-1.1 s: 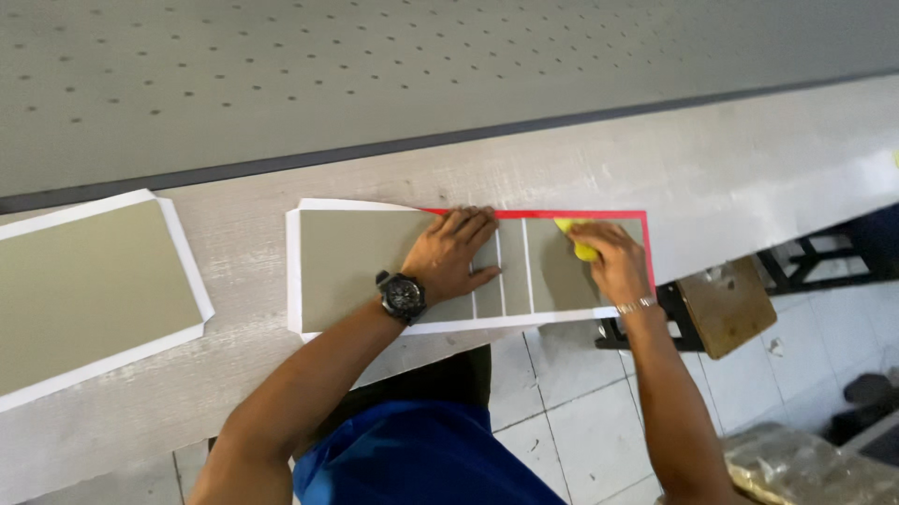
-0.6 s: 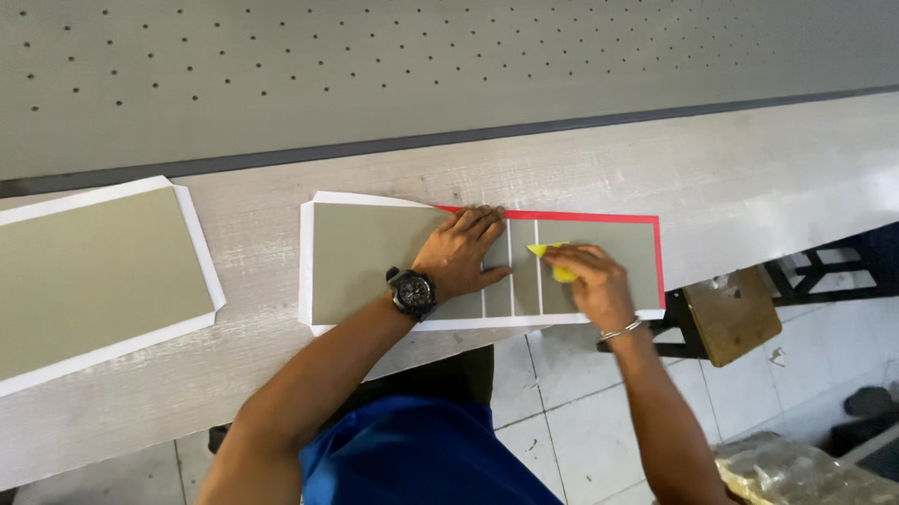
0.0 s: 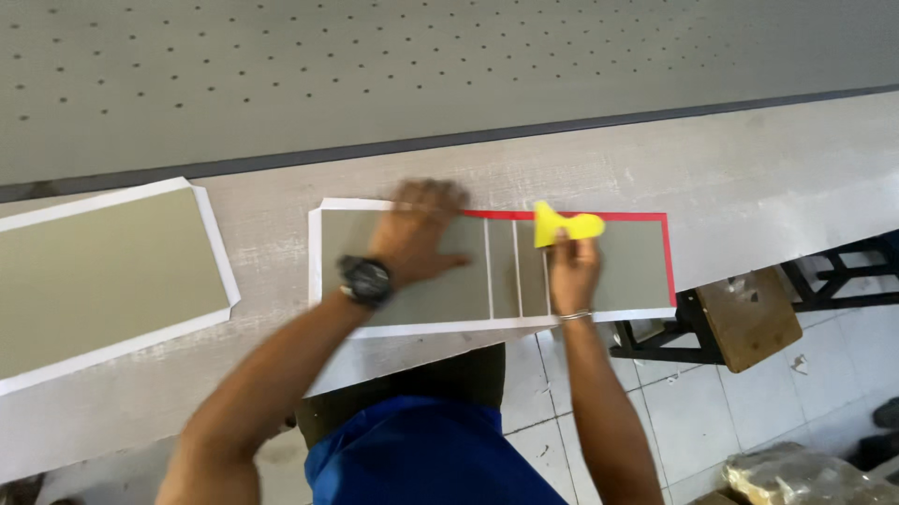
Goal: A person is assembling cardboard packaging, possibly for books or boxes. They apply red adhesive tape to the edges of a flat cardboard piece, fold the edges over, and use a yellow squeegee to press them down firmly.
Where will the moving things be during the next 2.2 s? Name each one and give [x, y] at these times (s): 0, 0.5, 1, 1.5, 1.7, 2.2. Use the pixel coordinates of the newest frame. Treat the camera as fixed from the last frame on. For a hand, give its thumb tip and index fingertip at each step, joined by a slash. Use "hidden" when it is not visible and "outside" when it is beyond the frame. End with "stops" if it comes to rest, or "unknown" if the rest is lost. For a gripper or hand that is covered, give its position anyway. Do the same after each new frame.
yellow squeegee: [565, 226] [505, 193] [584, 189] [452, 219] [473, 192] [399, 260]
grey cardboard cover with red edges: [493, 268] [524, 253] stops
left hand: [469, 260]/[460, 198] [473, 249]/[458, 205] [458, 272]/[449, 218] [444, 270]/[440, 221] [399, 264]/[379, 201] [395, 265]/[372, 216]
right hand: [560, 234]/[564, 232] [516, 199]/[507, 192] [577, 199]/[575, 196] [459, 228]/[452, 215] [464, 202]/[454, 194] [408, 251]/[395, 250]

